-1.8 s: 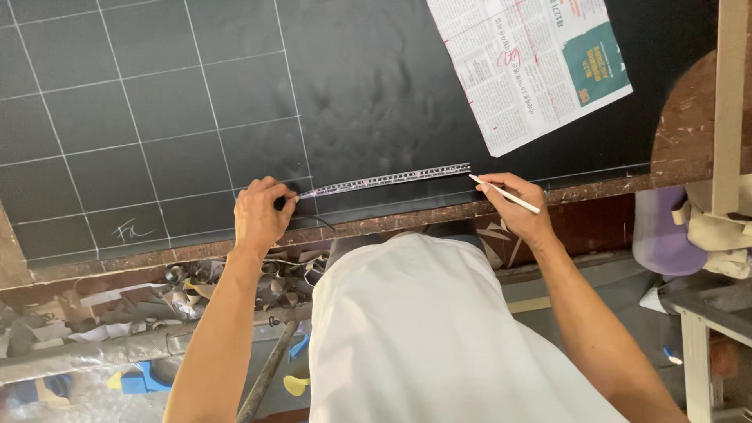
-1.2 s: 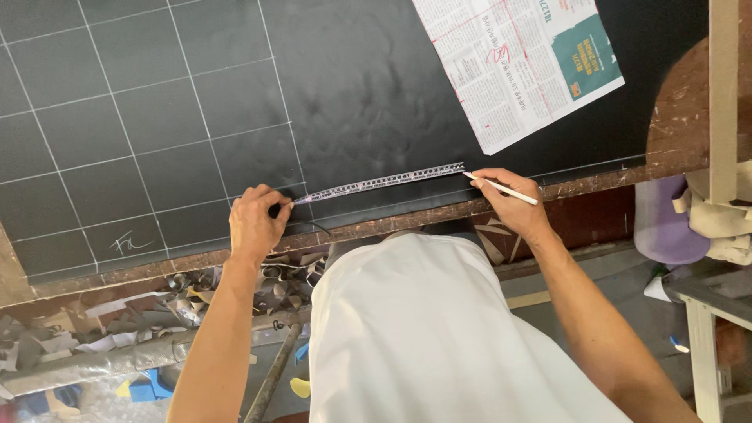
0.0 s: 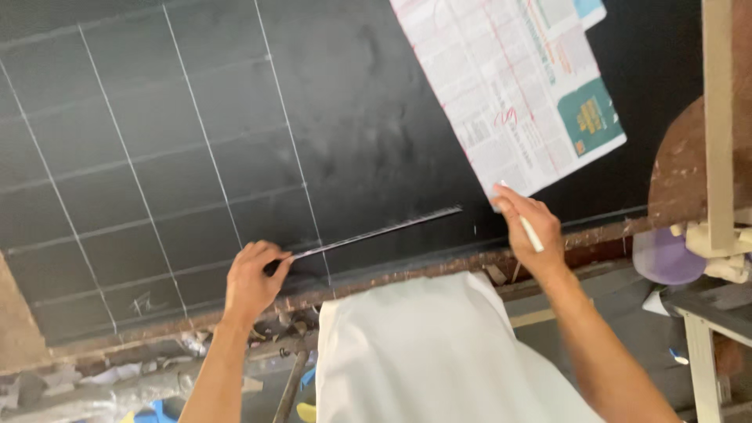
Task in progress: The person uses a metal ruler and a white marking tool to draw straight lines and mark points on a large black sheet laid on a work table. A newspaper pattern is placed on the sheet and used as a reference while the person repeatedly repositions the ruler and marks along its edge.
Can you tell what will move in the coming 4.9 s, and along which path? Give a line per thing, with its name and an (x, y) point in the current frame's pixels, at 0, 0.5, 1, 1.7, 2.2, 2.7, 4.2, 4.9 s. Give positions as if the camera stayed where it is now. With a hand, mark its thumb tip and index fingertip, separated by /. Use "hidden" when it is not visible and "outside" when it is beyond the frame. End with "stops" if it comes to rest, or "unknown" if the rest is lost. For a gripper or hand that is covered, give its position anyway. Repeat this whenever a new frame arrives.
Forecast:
metal tape measure: (367, 235) (317, 82) outside (336, 10) (339, 8) (335, 2) (337, 6) (355, 35)
white marking pen: (524, 222) (493, 98) (448, 33) outside outside outside outside (519, 38)
newspaper pattern with teal advert: (511, 85) (544, 7) outside outside (618, 65) stops
newspaper pattern with blue stripe: (589, 12) outside outside outside (519, 51) stops
left hand: (290, 261)/(285, 256) (230, 119)/(225, 115) (236, 39)/(233, 36) (246, 34)/(243, 33) (248, 31)/(246, 26) (245, 30)/(246, 24) (244, 33)/(243, 27) (264, 63)/(265, 58)
right hand: (502, 209)/(497, 189) (468, 101)/(482, 69) (427, 40)/(434, 1) outside outside outside outside (492, 21)/(486, 19)

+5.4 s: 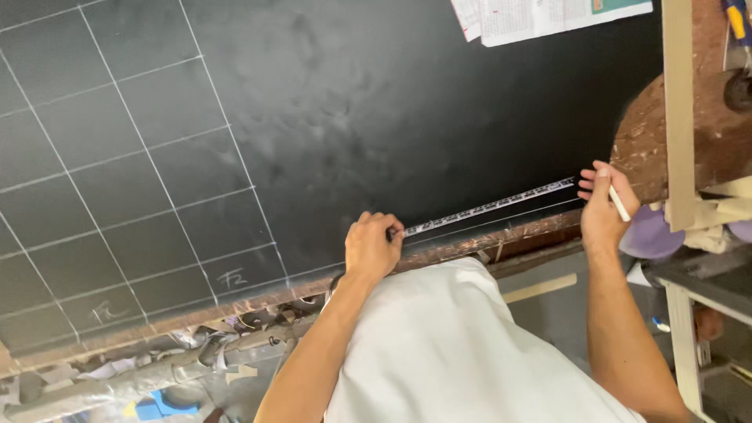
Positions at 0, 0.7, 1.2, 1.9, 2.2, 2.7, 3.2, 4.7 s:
metal tape measure: (484, 209) (496, 197) (489, 196) stops
white marking pen: (616, 197) (610, 189) (621, 188) (619, 199) (621, 197) (622, 198) (622, 196) (546, 213)
left hand: (401, 233)/(400, 233) (406, 224)/(409, 220) stops
right hand: (603, 167)/(595, 160) (596, 173)/(588, 162) (605, 174)/(600, 160) (594, 191)/(589, 184) (594, 189)/(588, 184) (595, 189)/(589, 185) (596, 188)/(590, 184) (520, 211)/(515, 205)

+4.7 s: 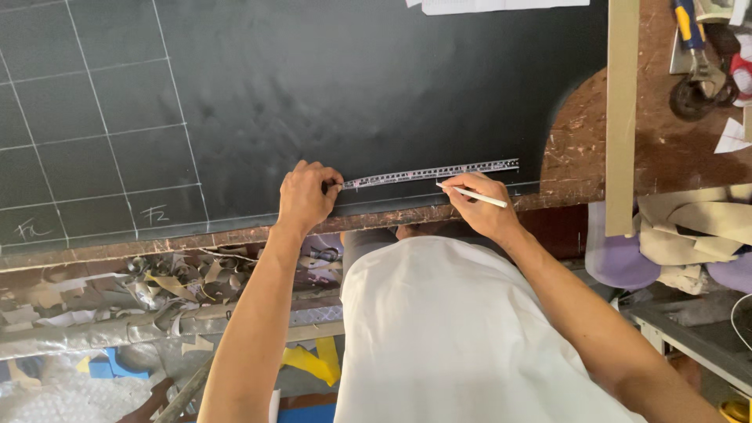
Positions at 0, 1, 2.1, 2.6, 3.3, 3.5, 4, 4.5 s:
metal tape measure: (423, 174) (285, 183) (270, 193) stops
white marking pen: (472, 194) (405, 190) (390, 201) (374, 214) (307, 217) (305, 216) (305, 214) (311, 210)
left hand: (335, 186)/(340, 183) (197, 201)/(199, 196) (193, 205)/(197, 199) (194, 205)/(198, 199) (195, 206)/(199, 199) (196, 205)/(200, 199) (192, 204)/(198, 199) (189, 203)/(194, 196)
right hand: (447, 189)/(443, 182) (382, 172)/(379, 156) (371, 185)/(368, 171) (352, 191)/(347, 170) (290, 214)/(283, 199) (286, 211)/(279, 197) (285, 210)/(280, 199) (288, 205)/(282, 197)

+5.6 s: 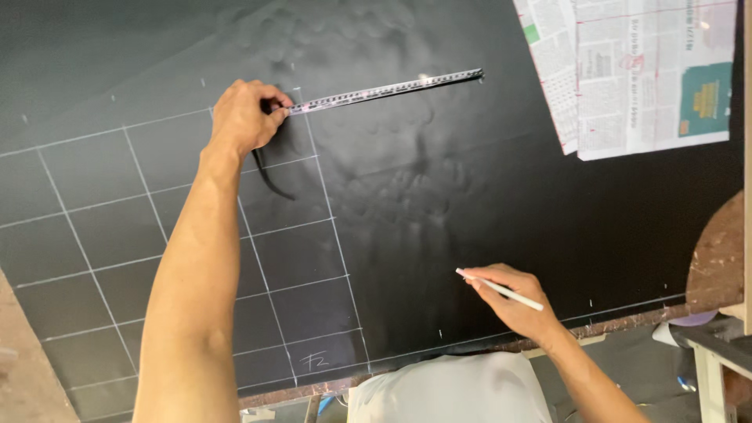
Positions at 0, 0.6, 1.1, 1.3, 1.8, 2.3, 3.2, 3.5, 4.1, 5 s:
metal tape measure: (378, 92) (378, 92) (379, 92) (379, 91) (378, 89) (376, 91) (303, 231) (371, 218) (415, 250) (538, 138)
white marking pen: (502, 289) (520, 208) (464, 145) (429, 120) (429, 113) (427, 107) (663, 188) (635, 107) (717, 49) hidden
newspaper pattern with teal advert: (652, 65) (652, 65) (652, 65) (652, 65) (652, 65) (652, 65) (652, 65) (624, 2) outside outside
newspaper pattern with blue stripe: (552, 53) (552, 53) (552, 53) (552, 53) (552, 53) (552, 53) (552, 53) (552, 53) outside outside
left hand: (285, 114)/(288, 105) (282, 115)/(289, 106) (284, 116)/(291, 105) (286, 113)/(293, 104) (286, 110)/(293, 102) (288, 112)/(294, 103) (316, 315)/(307, 305) (378, 320)/(369, 309) (439, 331)/(428, 323) (464, 206)/(463, 203)
right hand: (475, 284)/(465, 272) (493, 196)/(488, 182) (442, 136)/(439, 122) (411, 117)/(406, 102) (406, 110)/(400, 100) (405, 103)/(399, 95) (647, 156)/(684, 148) (610, 85)/(652, 53) (658, 42)/(731, 14) outside

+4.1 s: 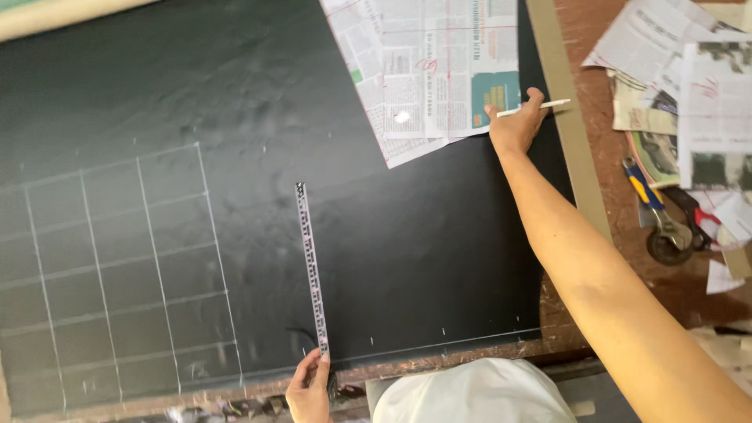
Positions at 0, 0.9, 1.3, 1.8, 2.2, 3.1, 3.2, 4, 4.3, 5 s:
metal tape measure: (314, 280) (382, 180) (392, 116) stops
white marking pen: (532, 107) hidden hidden hidden (612, 132) (513, 104) (513, 105) (514, 104) (512, 101) (434, 123)
newspaper pattern with teal advert: (450, 56) (612, 65) (646, 98) (620, 119) (636, 95) stops
newspaper pattern with blue stripe: (362, 59) (508, 65) (585, 88) (573, 67) (575, 53) stops
left hand: (326, 357)/(320, 349) (317, 235)/(316, 232) (322, 134)/(321, 129) stops
right hand: (485, 103)/(534, 79) (659, 119)/(673, 98) (672, 158)/(681, 145) (655, 138)/(656, 131) (593, 101)/(583, 94) (487, 104)/(484, 100) (486, 104)/(483, 99) (488, 107)/(484, 104) (484, 104)/(481, 104) (412, 125)/(408, 116)

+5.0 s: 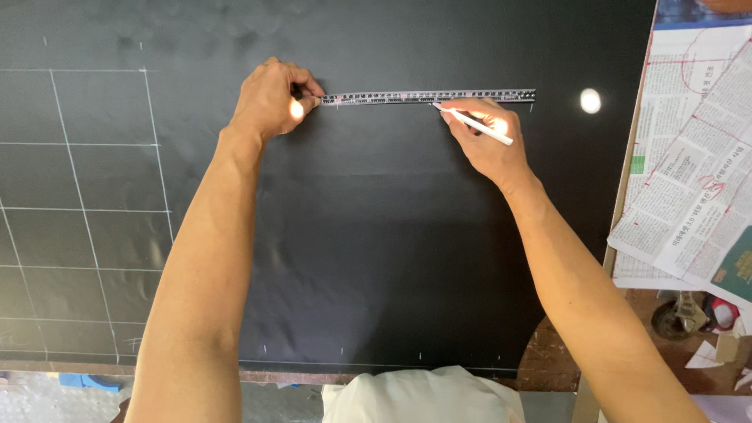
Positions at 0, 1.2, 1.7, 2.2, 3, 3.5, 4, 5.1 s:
metal tape measure: (418, 96) (421, 95) (422, 96) (359, 211) (483, 283) (579, 329) (454, 274) (448, 279)
white marking pen: (474, 123) (478, 117) (547, 217) (642, 210) (492, 269) (465, 303) (566, 305) (542, 314)
newspaper pattern with teal advert: (699, 182) (699, 182) (699, 182) outside (550, 161) (403, 221) (436, 219) (435, 207)
left hand: (321, 100)/(325, 94) (320, 99)/(325, 92) (324, 106)/(321, 102) (314, 283)/(309, 275) (397, 338)/(396, 330) (442, 360)/(445, 354) (368, 314)/(368, 310) (361, 291)/(361, 286)
right hand: (445, 118)/(443, 104) (446, 110)/(444, 102) (530, 198)/(523, 181) (612, 192)/(666, 181) (501, 255)/(485, 255) (462, 302)/(451, 291) (550, 299)/(557, 283) (533, 307)/(534, 290)

